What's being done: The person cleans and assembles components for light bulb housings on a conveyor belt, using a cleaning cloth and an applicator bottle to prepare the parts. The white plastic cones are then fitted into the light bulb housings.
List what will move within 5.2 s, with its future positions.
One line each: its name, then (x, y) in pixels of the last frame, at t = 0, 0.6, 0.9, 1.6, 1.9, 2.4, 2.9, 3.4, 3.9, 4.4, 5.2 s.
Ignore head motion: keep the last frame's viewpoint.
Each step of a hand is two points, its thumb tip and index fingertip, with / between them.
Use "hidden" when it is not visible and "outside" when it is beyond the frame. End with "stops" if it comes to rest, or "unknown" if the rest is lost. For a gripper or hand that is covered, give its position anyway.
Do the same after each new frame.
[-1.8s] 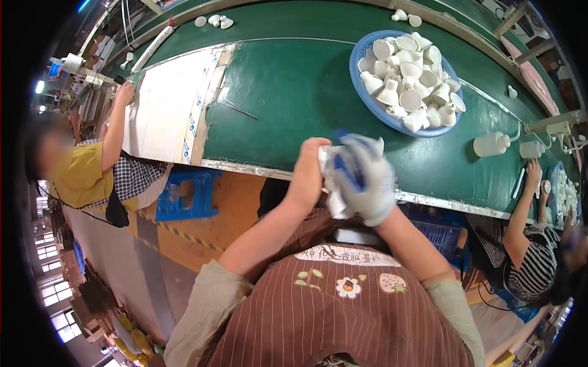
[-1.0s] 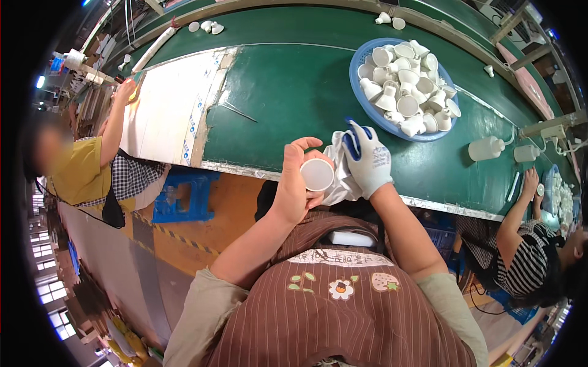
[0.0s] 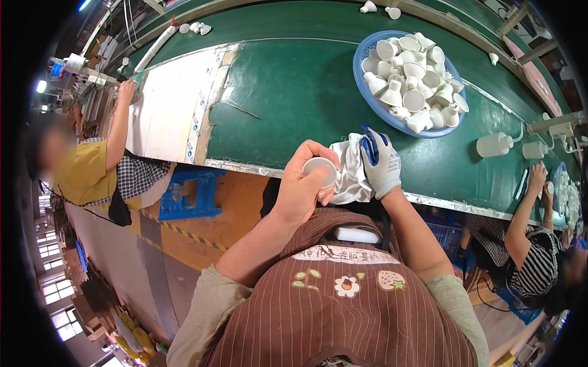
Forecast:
white cleaning cloth: (350, 172) (345, 134) (316, 131) (307, 126) stops
small white wiping pad: (419, 121) (419, 121) (419, 121) (419, 121) (413, 116) (403, 108) (393, 110) (390, 112) (389, 114) (377, 131) (399, 152)
plastic squeeze bottle: (494, 145) (494, 145) (494, 145) (494, 145) (495, 146) (484, 159) (404, 183) (399, 179) (426, 172) (478, 154) (480, 152)
white bulb housing: (320, 172) hidden hidden hidden hidden hidden (370, 140) (367, 142) (366, 143) (348, 158) (372, 181)
left hand: (325, 167)/(329, 160) (300, 147)/(317, 152) (327, 161)/(326, 161) (409, 146)/(403, 125) (411, 133)/(410, 118) (394, 116)/(387, 110) (384, 116)/(379, 117) (380, 118)/(378, 120) (378, 118)/(376, 121) (363, 134)/(361, 136) (375, 189)/(374, 185)
right hand: (363, 144)/(366, 127) (320, 156)/(316, 127) (339, 124)/(350, 96) (483, 145)/(505, 152) (479, 140)/(498, 142) (471, 157)/(487, 153) (392, 192)/(408, 161) (389, 186)/(404, 160) (420, 177)/(436, 153) (473, 155)/(491, 154) (388, 195)/(384, 163)

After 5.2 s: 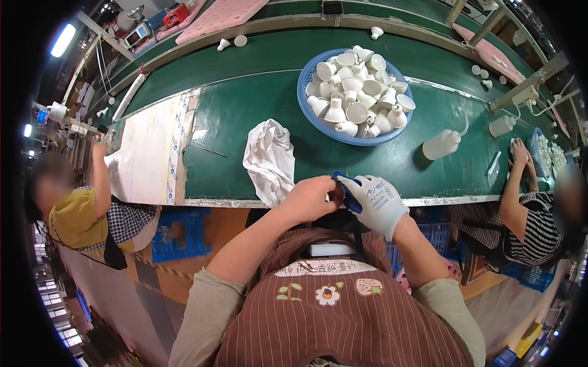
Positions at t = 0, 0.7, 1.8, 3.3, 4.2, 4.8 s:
small white wiping pad: (353, 164) (372, 176) (337, 172) (395, 165) (362, 157) (364, 181)
white bulb housing: (331, 195) hidden (318, 181) (348, 152) stops
white bulb housing: hidden hidden hidden (379, 224) (457, 232) (439, 231)
left hand: (337, 203)/(337, 199) (326, 195)/(337, 162) (318, 194)/(314, 176) (334, 215)/(344, 192) (360, 172)/(360, 167) (362, 195)/(363, 178)
right hand: (350, 205)/(341, 177) (379, 187)/(382, 170) (349, 186)/(343, 171) (391, 185)/(405, 163) (364, 215)/(385, 181) (381, 221)/(400, 194)

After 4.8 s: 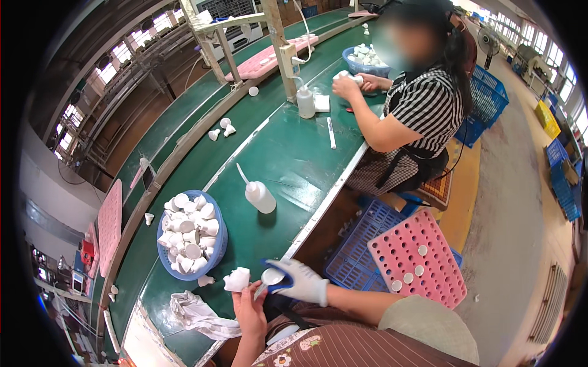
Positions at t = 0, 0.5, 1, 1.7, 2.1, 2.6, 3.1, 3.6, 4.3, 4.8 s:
small white wiping pad: (237, 280) (208, 283) (205, 284) (211, 290) (266, 279) (243, 280) (258, 261) (254, 257) (226, 277) (219, 273)
white bulb housing: (205, 281) (205, 281) (205, 281) (205, 281) (205, 281) (205, 281) (205, 281) (219, 273) (199, 297) (190, 307)
white bulb housing: (272, 276) (414, 211) (419, 255) hidden hidden (388, 257) (388, 257) (388, 257) hidden hidden
left hand: (245, 289)/(240, 276) (215, 293)/(215, 282) (210, 295)/(211, 286) (216, 302)/(217, 293) (271, 289)/(274, 283) (240, 298)/(232, 293) (227, 285)/(218, 273) (235, 282)/(224, 266) (228, 286)/(241, 288) (217, 294)/(237, 295)
right hand: (274, 290)/(267, 261) (418, 212)/(412, 200) (410, 258)/(421, 249) (402, 253)/(410, 244) (287, 277)/(277, 264) (252, 281)/(247, 274) (267, 265)/(265, 253) (263, 264)/(260, 248) (249, 280)/(233, 277) (241, 274)/(225, 272)

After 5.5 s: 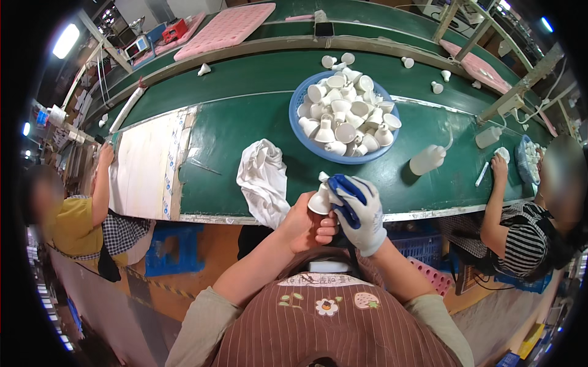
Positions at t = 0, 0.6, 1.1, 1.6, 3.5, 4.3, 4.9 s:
white cleaning cloth: (263, 181) (263, 181) (258, 177) (246, 205) (335, 207) (305, 207) (315, 205)
small white wiping pad: (325, 180) (358, 143) stops
white bulb housing: (320, 201) (240, 198) (233, 194) hidden (193, 86) stops
left hand: (315, 190)/(327, 214) (230, 188)/(253, 204) (223, 192)/(244, 199) (246, 206)/(253, 189) (298, 95)/(301, 98) (331, 210)/(331, 191) (333, 207)/(329, 196)
right hand: (339, 206)/(336, 186) (361, 156)/(366, 120) (260, 191)/(258, 157) (251, 206)/(254, 192) (343, 197)/(348, 186) (306, 201)/(305, 180) (311, 183)/(310, 170)

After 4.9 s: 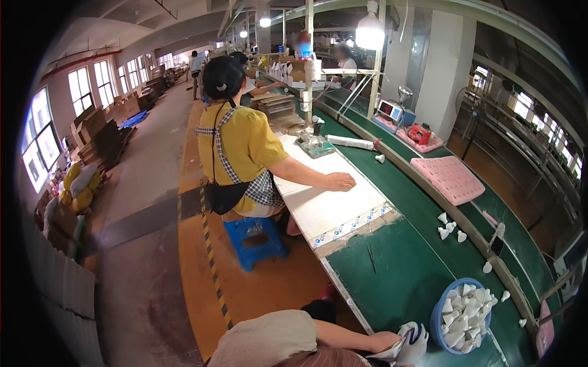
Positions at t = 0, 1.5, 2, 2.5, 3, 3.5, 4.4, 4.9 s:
white cleaning cloth: (397, 345) (397, 345) (387, 354) (398, 343) stops
left hand: (394, 355)/(398, 347) (396, 351)/(401, 344) (396, 355)/(401, 351) (402, 342)/(409, 326) (405, 345)/(414, 329) (401, 339)/(406, 326) (396, 328)/(405, 317) (400, 308)/(406, 313)

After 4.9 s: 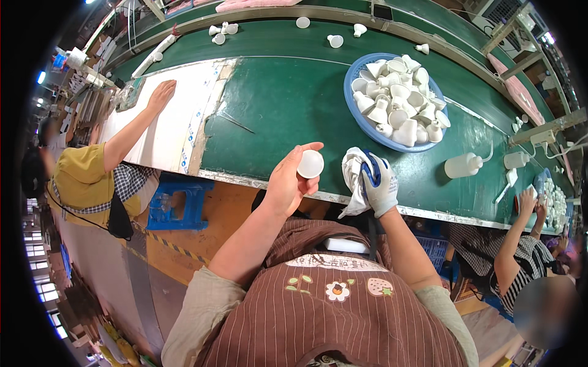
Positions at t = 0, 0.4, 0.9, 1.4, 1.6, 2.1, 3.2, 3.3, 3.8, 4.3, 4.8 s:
white cleaning cloth: (355, 181) (344, 176) (301, 141) stops
small white wiping pad: (405, 133) (405, 133) (397, 127) (344, 183) hidden hidden hidden (361, 167) (345, 175) hidden hidden
white bulb housing: (310, 163) (310, 177) (345, 178) (334, 178) (338, 179) (340, 179) (339, 179) (338, 177) (332, 176) stops
left hand: (302, 151)/(318, 150) (313, 161)/(319, 165) (344, 192)/(347, 163) (330, 187)/(331, 164) (332, 192)/(331, 170) (334, 191)/(332, 173) (333, 191)/(331, 170) (332, 191)/(330, 169) (330, 187)/(331, 165) stops
right hand: (363, 170)/(368, 154) (351, 165)/(360, 144) (403, 137)/(416, 116) (346, 191)/(346, 177) (353, 192)/(351, 175) (358, 192)/(352, 165) (366, 187)/(355, 161) (370, 184)/(361, 156) (354, 188)/(354, 167) (343, 187)/(341, 169) (344, 194)/(341, 180)

